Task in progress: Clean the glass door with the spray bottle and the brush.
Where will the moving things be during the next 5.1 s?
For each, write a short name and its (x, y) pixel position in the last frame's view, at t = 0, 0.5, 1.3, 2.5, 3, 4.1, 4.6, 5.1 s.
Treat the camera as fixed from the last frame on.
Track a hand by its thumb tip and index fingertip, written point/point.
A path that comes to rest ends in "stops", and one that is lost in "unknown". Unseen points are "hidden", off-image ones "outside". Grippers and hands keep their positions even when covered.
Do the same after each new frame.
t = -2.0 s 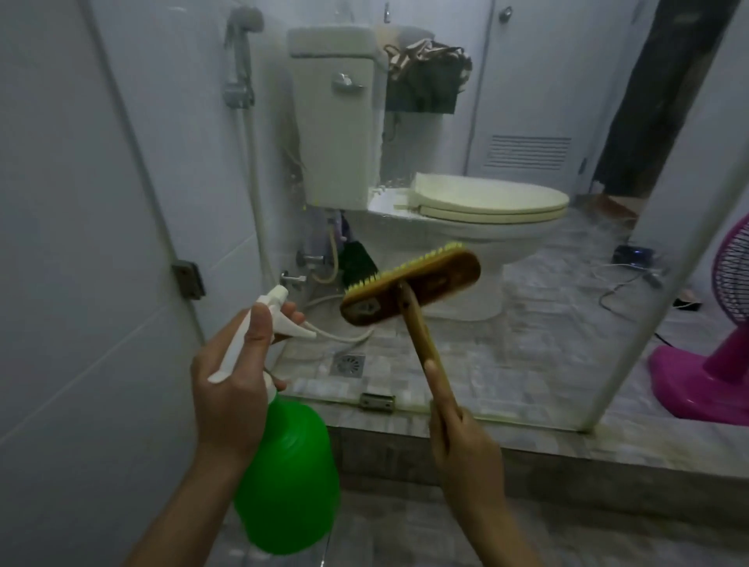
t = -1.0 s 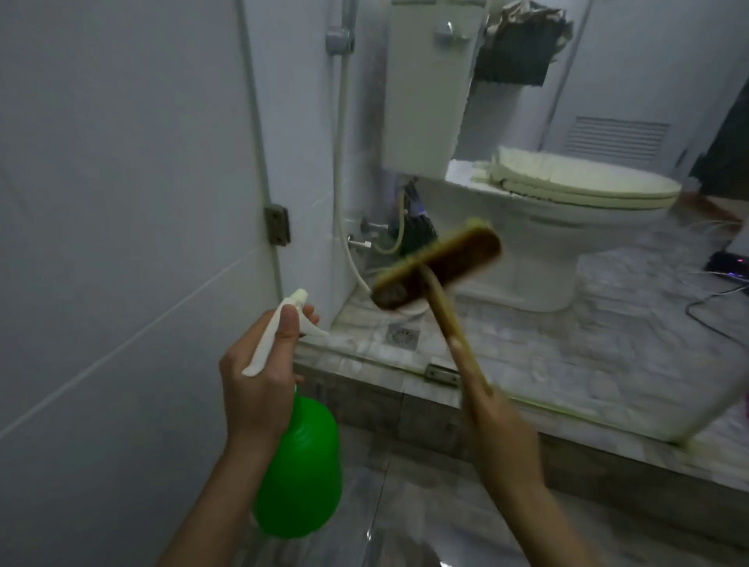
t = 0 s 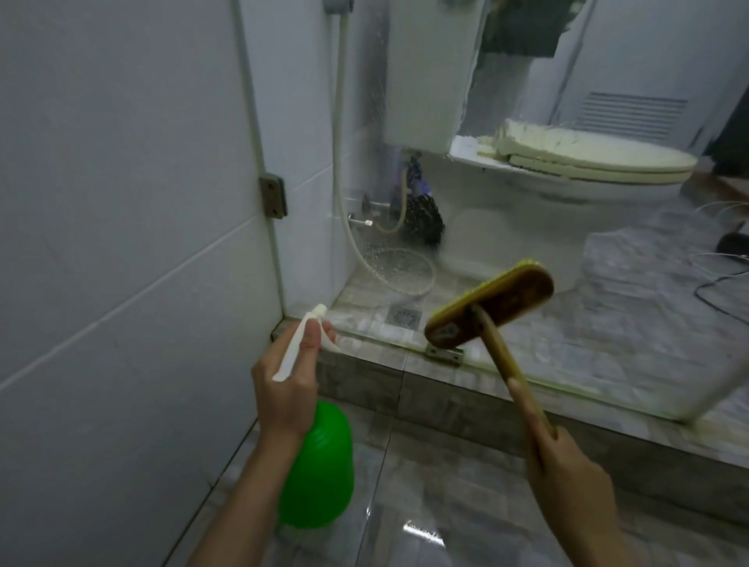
green spray bottle: (317, 444) (285, 440) (327, 447) (498, 423) (523, 427) (509, 436) (483, 443) (468, 449)
wooden scrub brush: (487, 324) (422, 314) (386, 323) (657, 391) (634, 387) (598, 422) (570, 413) (549, 404)
left hand: (308, 324)/(332, 325) (258, 321)/(290, 323) (309, 327)/(337, 327) (494, 297)/(509, 303) (513, 304)/(549, 312) (494, 318)/(535, 329) (469, 322)/(513, 335) (463, 331)/(497, 341)
right hand: (517, 463)/(510, 377) (494, 444)/(461, 360) (465, 406)/(424, 355) (614, 482)/(660, 449) (609, 486)/(649, 447) (568, 510)/(597, 475) (550, 508)/(583, 463) (548, 503)/(581, 462)

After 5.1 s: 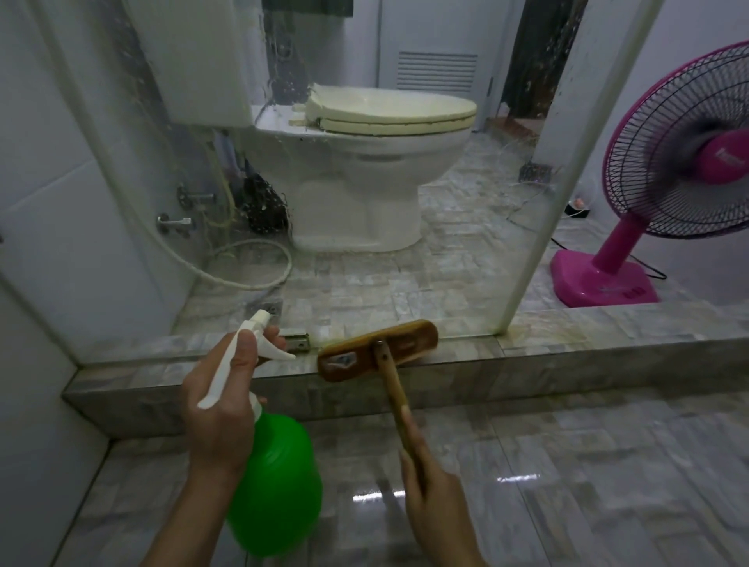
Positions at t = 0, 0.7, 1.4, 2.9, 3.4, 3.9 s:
green spray bottle: (272, 458) (279, 499) (258, 497) outside outside outside
wooden scrub brush: (385, 362) (473, 355) (456, 366) (209, 339) (139, 347) (80, 350)
left hand: (246, 329)/(285, 329) (282, 357)/(306, 377) (248, 355)/(282, 361) outside outside outside
right hand: (404, 453)/(415, 408) (470, 429)/(485, 384) (438, 435)/(453, 389) (306, 406)/(236, 360) (252, 381)/(174, 359) (198, 362)/(109, 344)

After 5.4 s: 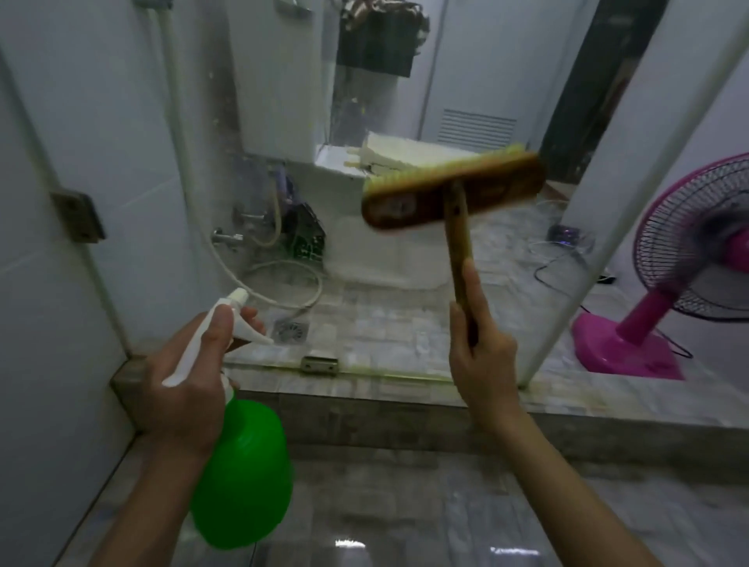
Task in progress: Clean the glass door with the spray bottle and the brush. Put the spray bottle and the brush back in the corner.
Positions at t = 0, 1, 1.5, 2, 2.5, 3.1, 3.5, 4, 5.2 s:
green spray bottle: (241, 450) (299, 463) (225, 487) (215, 510) (277, 363) hidden hidden hidden hidden
wooden scrub brush: (456, 210) (400, 398) (398, 400) (472, 406) (464, 402) hidden hidden hidden hidden
left hand: (218, 308)/(257, 310) (270, 335)/(304, 334) (181, 357)/(217, 352) (188, 392)/(213, 384) (251, 368)/(227, 359) unknown
right hand: (457, 307)/(475, 261) (391, 476)/(401, 432) (382, 471)/(399, 429) (451, 473)/(469, 434) (465, 428)/(445, 412) unknown

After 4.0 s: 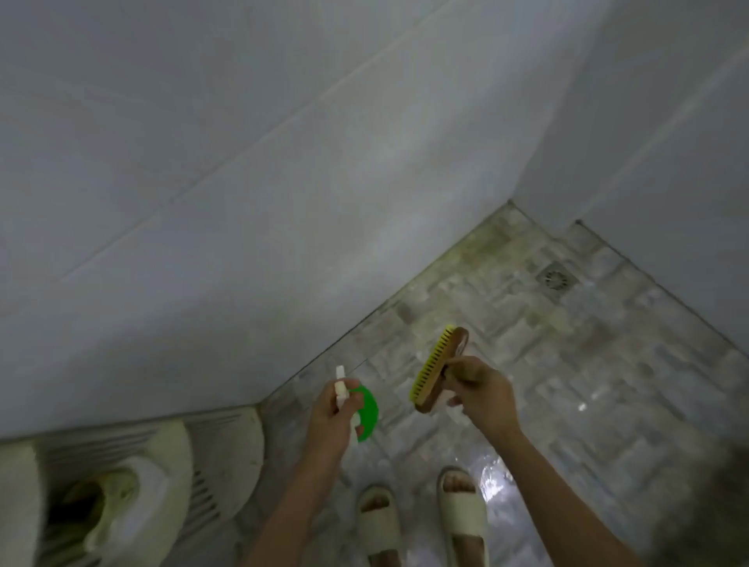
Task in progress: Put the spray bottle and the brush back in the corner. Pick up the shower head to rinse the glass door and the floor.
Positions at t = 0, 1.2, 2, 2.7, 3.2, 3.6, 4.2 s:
green spray bottle: (362, 409) (309, 408) outside hidden hidden hidden hidden
wooden scrub brush: (445, 369) (324, 377) outside hidden hidden hidden hidden
left hand: (359, 398)/(360, 389) (303, 397)/(289, 392) (691, 349)/outside unknown
right hand: (444, 378)/(445, 370) (339, 362)/(338, 345) outside unknown

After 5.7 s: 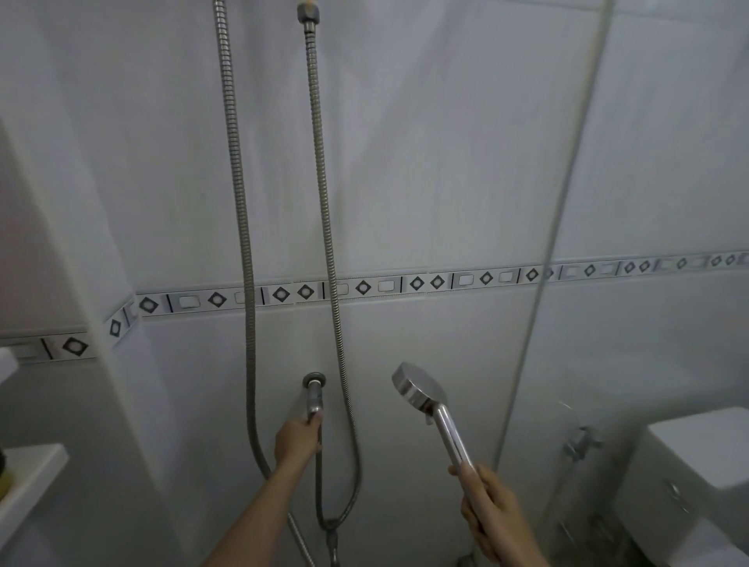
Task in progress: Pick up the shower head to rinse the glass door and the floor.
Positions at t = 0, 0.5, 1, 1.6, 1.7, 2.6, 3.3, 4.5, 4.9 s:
chrome shower head: (439, 412) (447, 404) (473, 401) (549, 372) (572, 356) outside outside hidden hidden
metal shower hose: (253, 433) (253, 433) (270, 443) (398, 508) (442, 495) (578, 150) (599, 74) hidden hidden
chrome faucet lever: (314, 407) (330, 414) stops
left hand: (322, 413)/(322, 439) (317, 408)/(338, 420) (280, 394)/(240, 399) (389, 519)/(382, 519) (415, 482)/(412, 483) (481, 170)/(489, 178) (521, 136)/(523, 128) outside outside
right hand: (462, 466)/(449, 476) (467, 462)/(460, 474) (495, 467)/(484, 470) (551, 432)/(552, 443) (573, 411)/(576, 425) outside outside unknown

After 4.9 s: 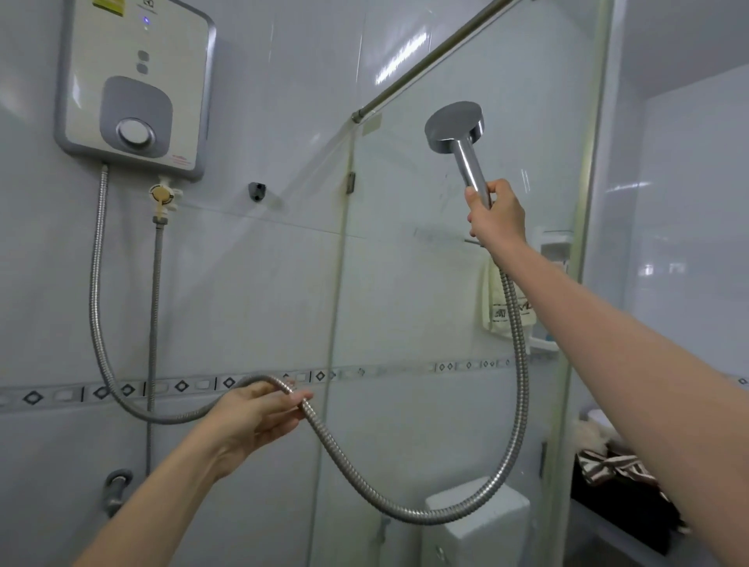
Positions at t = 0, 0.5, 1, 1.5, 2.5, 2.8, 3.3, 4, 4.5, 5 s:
chrome shower head: (465, 152) (508, 191) (554, 238) (571, 257) (476, 162) (435, 151) (377, 174) (351, 285) (366, 354) (411, 423)
metal shower hose: (304, 403) (331, 401) (353, 431) (352, 432) (299, 389) (284, 368) (276, 380) (257, 474) outside outside
left hand: (304, 399)/(305, 387) (332, 392)/(334, 384) (367, 425)/(362, 394) (365, 426)/(361, 399) (312, 384)/(304, 354) (296, 366)/(288, 341) (296, 385)/(282, 362) (278, 486)/(259, 454) outside outside
right hand: (472, 186)/(477, 195) (518, 229)/(519, 237) (583, 281)/(580, 288) (615, 303)/(605, 309) (479, 210)/(481, 220) (439, 190)/(440, 198) (381, 206)/(385, 210) (358, 315)/(360, 318) (374, 388)/(375, 392) (421, 473)/(424, 470)

